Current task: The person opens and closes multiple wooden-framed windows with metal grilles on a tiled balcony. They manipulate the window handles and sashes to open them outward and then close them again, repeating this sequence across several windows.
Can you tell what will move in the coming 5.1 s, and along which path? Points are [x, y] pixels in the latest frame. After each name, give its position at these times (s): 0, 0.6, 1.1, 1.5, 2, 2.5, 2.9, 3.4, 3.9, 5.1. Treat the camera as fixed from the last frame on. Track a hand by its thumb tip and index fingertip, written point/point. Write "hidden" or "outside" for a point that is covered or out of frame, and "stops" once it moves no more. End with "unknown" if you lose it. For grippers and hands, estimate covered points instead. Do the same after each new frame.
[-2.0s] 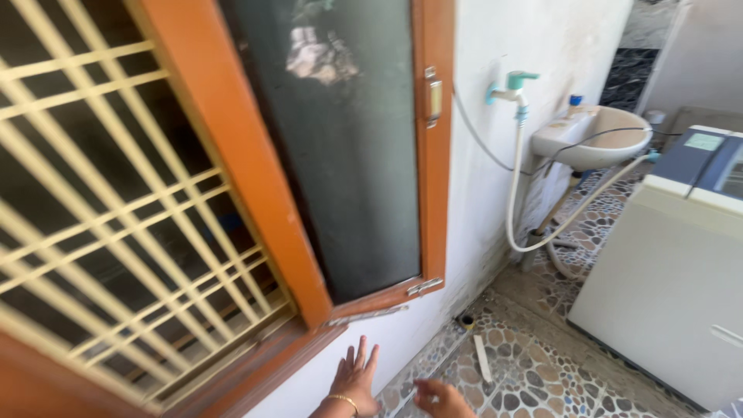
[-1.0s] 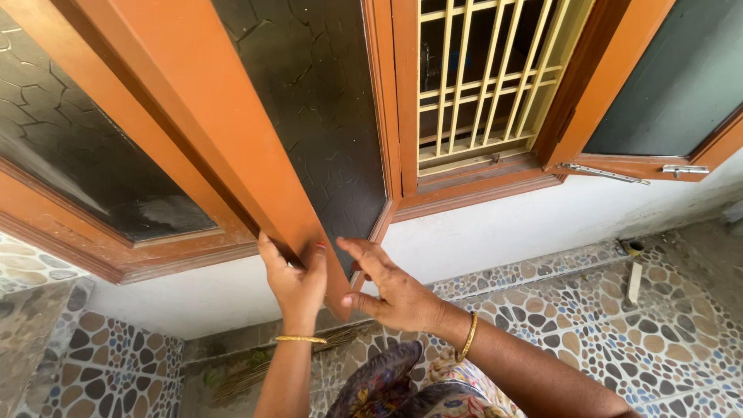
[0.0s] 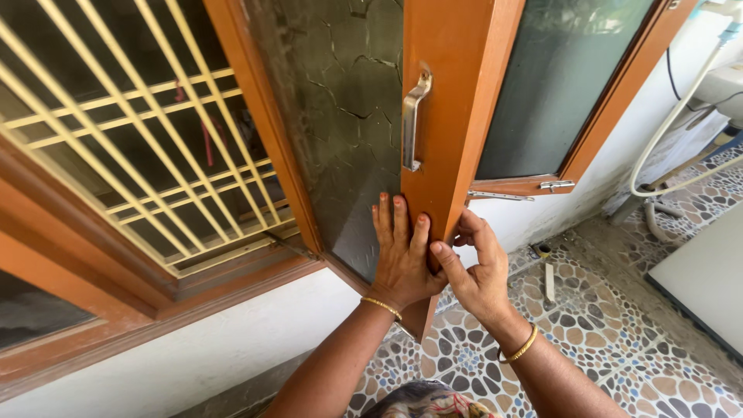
wooden window sash with frosted glass: [557, 87] [557, 87] [557, 87] [557, 87] [557, 87] [557, 87] [419, 93] [426, 87] [532, 124] [586, 80]
wooden window sash with frosted glass: [377, 145] [365, 110] [393, 33] [577, 255] stops
left hand: [454, 254]/[421, 214] [448, 223]/[427, 194] [452, 243]/[432, 214] [483, 295]/[507, 274] [539, 288]/[569, 241] [556, 282]/[574, 221] [554, 294]/[562, 227] [558, 304]/[565, 240] [602, 298]/[607, 232] [635, 201]/[567, 185]
right hand: [436, 246]/[456, 208] [435, 214]/[458, 174] [444, 223]/[464, 179] [488, 238]/[483, 215] [525, 239]/[522, 216] [528, 224]/[529, 202] [561, 149]/[610, 128] [563, 156]/[595, 128] [633, 228]/[654, 216] [575, 234]/[574, 178]

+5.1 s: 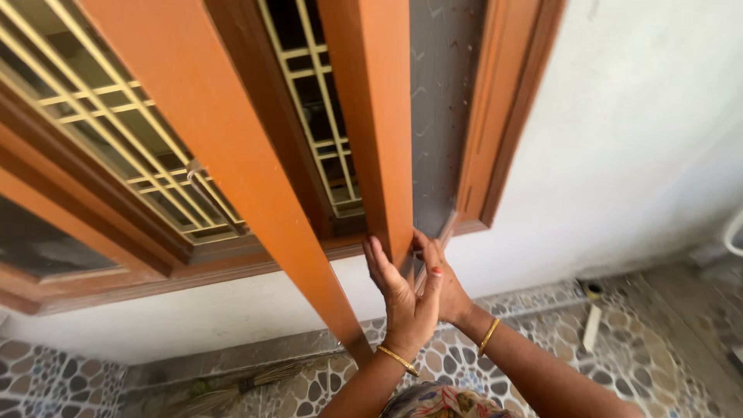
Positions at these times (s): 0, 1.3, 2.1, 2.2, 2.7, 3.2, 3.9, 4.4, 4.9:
wooden window sash with frosted glass: [418, 122] [472, 53] [470, 34] [470, 34] [470, 34] [470, 34] hidden hidden hidden
wooden window sash with frosted glass: [226, 151] [226, 151] [242, 147] [225, 160] [166, 195] [301, 63] [310, 43] [299, 27] [381, 195]
wooden window sash with frosted glass: [52, 238] [52, 238] [52, 238] [52, 238] [52, 238] [52, 238] [52, 238] [39, 92] [67, 95]
left hand: [439, 270]/[372, 239] [433, 280]/[381, 257] [350, 315]/[247, 362] [327, 329]/[215, 381] [149, 335]/[80, 338] [244, 211]/[202, 197] [227, 164]/[212, 157] [239, 166]/[169, 161] [250, 182]/[175, 174]
right hand: [396, 290]/[413, 227] [385, 235]/[379, 175] [382, 368]/[337, 302] [375, 382]/[326, 314] [311, 370]/[265, 325] [276, 228]/[266, 175] [283, 179]/[285, 127] [282, 178]/[281, 139] [256, 223]/[253, 183]

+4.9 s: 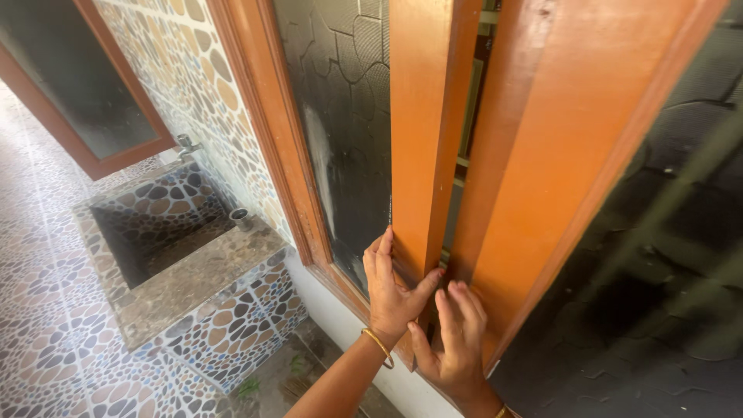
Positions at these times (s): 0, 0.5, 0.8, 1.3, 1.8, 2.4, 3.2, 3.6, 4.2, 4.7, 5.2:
wooden window sash with frosted glass: [627, 244] [627, 244] [627, 244] [627, 244] [627, 244] [627, 244] [627, 244] [627, 244] [627, 244] [627, 244] [700, 344]
wooden window sash with frosted glass: [366, 151] [355, 261] [216, 389] [71, 335] [168, 175] [182, 177] [194, 264] [198, 383] [378, 390] [399, 290] [374, 235]
left hand: [440, 273]/[387, 227] [404, 381]/[371, 299] outside/[321, 350] [224, 362]/[196, 333] [138, 268]/[139, 248] [109, 275]/[131, 246] [139, 284]/[159, 267] [233, 374]/[232, 357] outside [451, 376]/[419, 325] [466, 302]/[446, 262]
right hand: [417, 324]/[445, 294] [356, 416]/[403, 370] outside/[338, 416] outside/[228, 362] [173, 297]/[150, 277] [157, 282]/[135, 274] [203, 303]/[173, 295] [276, 400]/[265, 372] outside [425, 404]/[458, 375] [493, 349]/[552, 341]

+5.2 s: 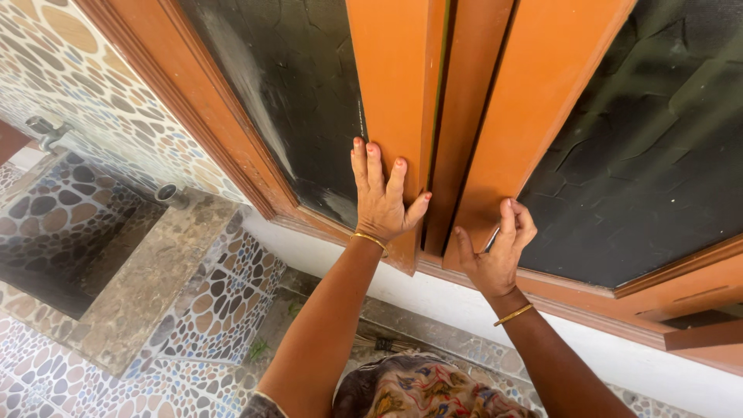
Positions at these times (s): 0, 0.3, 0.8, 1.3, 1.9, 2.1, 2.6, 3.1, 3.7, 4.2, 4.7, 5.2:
wooden window sash with frosted glass: [708, 343] [708, 343] [708, 343] [708, 343] [708, 343] [708, 343] [708, 343] [708, 343] [708, 343] [708, 343] [708, 343] outside
wooden window sash with frosted glass: [621, 157] [607, 149] [616, 157] [612, 150] [618, 226] [624, 271] outside [716, 330] [397, 111] [507, 183] [608, 105] [496, 48]
wooden window sash with frosted glass: [313, 116] [310, 108] [313, 113] [279, 82] [280, 103] stops
left hand: [427, 191]/[400, 157] [425, 171]/[397, 138] [426, 172]/[397, 141] [420, 159]/[401, 126] [478, 268]/[487, 195] [495, 324]/[520, 247] outside/[587, 381] outside/[519, 364] [398, 370]/[360, 310] [461, 328]/[444, 255] [517, 323]/[487, 256] [521, 330]/[484, 284]
right hand: [461, 226]/[507, 199] [463, 224]/[514, 194] [446, 214]/[519, 187] [437, 194]/[501, 166] [462, 292]/[541, 269] [475, 330]/[550, 303] outside/[570, 414] outside [421, 314]/[419, 303] [469, 336]/[461, 311] [549, 304]/[526, 300] [572, 143]/[671, 104]

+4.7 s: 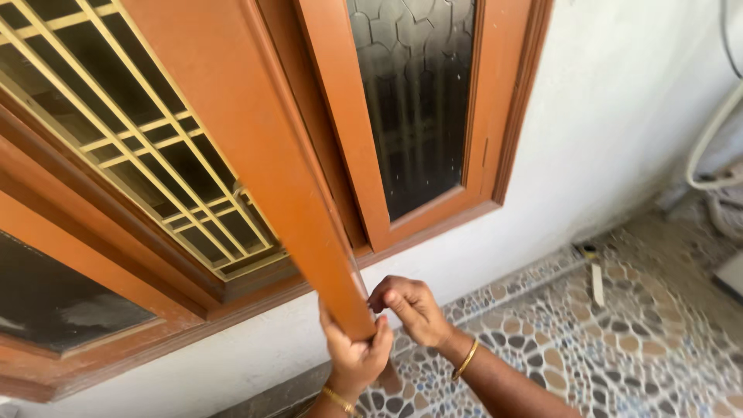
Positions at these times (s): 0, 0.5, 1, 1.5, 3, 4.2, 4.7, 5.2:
wooden window sash with frosted glass: [412, 116] [423, 90] [428, 96] [500, 128] [652, 133] [623, 108] [611, 123] [602, 128]
wooden window sash with frosted glass: [273, 163] [199, 173] [226, 168] [395, 135] [366, 153] [372, 161] [376, 172] [374, 179]
left hand: [383, 323]/[330, 291] [400, 326]/[353, 312] [413, 301]/[360, 285] [496, 258]/[454, 236] [507, 279]/[485, 271] [510, 267]/[495, 265] [505, 273]/[491, 271] [507, 284]/[493, 281]
right hand: [383, 294]/[375, 302] [343, 177]/[372, 127] [364, 190]/[390, 136] [495, 245]/[512, 170] [699, 214]/[708, 194] [622, 166]/[659, 134] [602, 187]/[628, 157] [568, 253]/[563, 246]

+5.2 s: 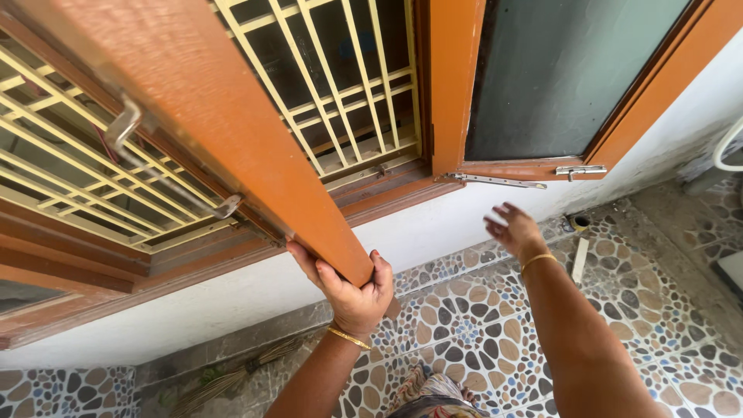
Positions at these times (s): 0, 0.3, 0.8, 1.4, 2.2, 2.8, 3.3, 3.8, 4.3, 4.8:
wooden window sash with frosted glass: [563, 81] [563, 81] [563, 81] [563, 81] [563, 81] [555, 75] [652, 57] [662, 38] [620, 23] [616, 43]
wooden window sash with frosted glass: [203, 134] [139, 178] [126, 235] [104, 246] [114, 247] [155, 259] [212, 270] [217, 252] stops
metal window stay arm: [499, 181] [482, 177] [456, 182] [396, 188] [389, 167] [423, 173] [423, 173] [423, 173] [404, 169] [412, 160]
left hand: [373, 254]/[316, 260] [362, 276]/[298, 292] [361, 284]/[306, 307] [353, 284]/[292, 304] [353, 272]/[296, 274] [385, 286]/[321, 303] [382, 326]/[321, 354] [487, 286]/[494, 272] [419, 173]/[404, 174] [419, 168]/[407, 163]
right hand: [503, 212]/[505, 203] [528, 178]/[537, 185] [500, 220]/[500, 224] [410, 211]/[410, 210] [410, 172]/[409, 177] [623, 159]/[648, 127] [623, 190]/[663, 160] [602, 199]/[618, 183] [588, 241]/[597, 233] [595, 248]/[606, 236]

